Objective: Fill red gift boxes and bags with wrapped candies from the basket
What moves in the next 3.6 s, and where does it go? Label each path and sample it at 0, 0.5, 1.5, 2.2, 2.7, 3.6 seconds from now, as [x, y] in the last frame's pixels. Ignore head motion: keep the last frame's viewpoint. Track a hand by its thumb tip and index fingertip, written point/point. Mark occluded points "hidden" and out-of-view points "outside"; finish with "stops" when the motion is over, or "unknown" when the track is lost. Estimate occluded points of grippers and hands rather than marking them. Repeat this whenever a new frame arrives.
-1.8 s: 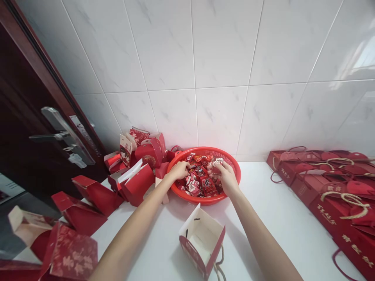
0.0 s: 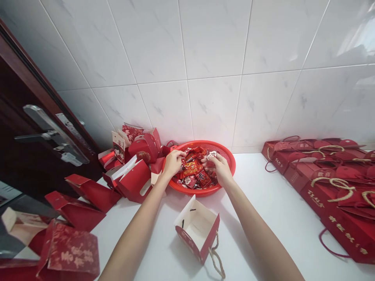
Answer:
handful of red and white wrapped candies: [211, 156] [208, 158] [211, 157] [214, 158] [211, 158] [220, 156]
left hand: [178, 157]/[187, 156] [197, 158]/[203, 158] [198, 153]/[203, 150] [201, 158]/[200, 156] [205, 165]/[199, 159] [189, 166]/[191, 161]
right hand: [207, 155]/[209, 158] [204, 158]/[203, 158] [208, 154]/[207, 155] [210, 154]/[213, 155] [207, 154]/[209, 156] [217, 151]/[220, 154]

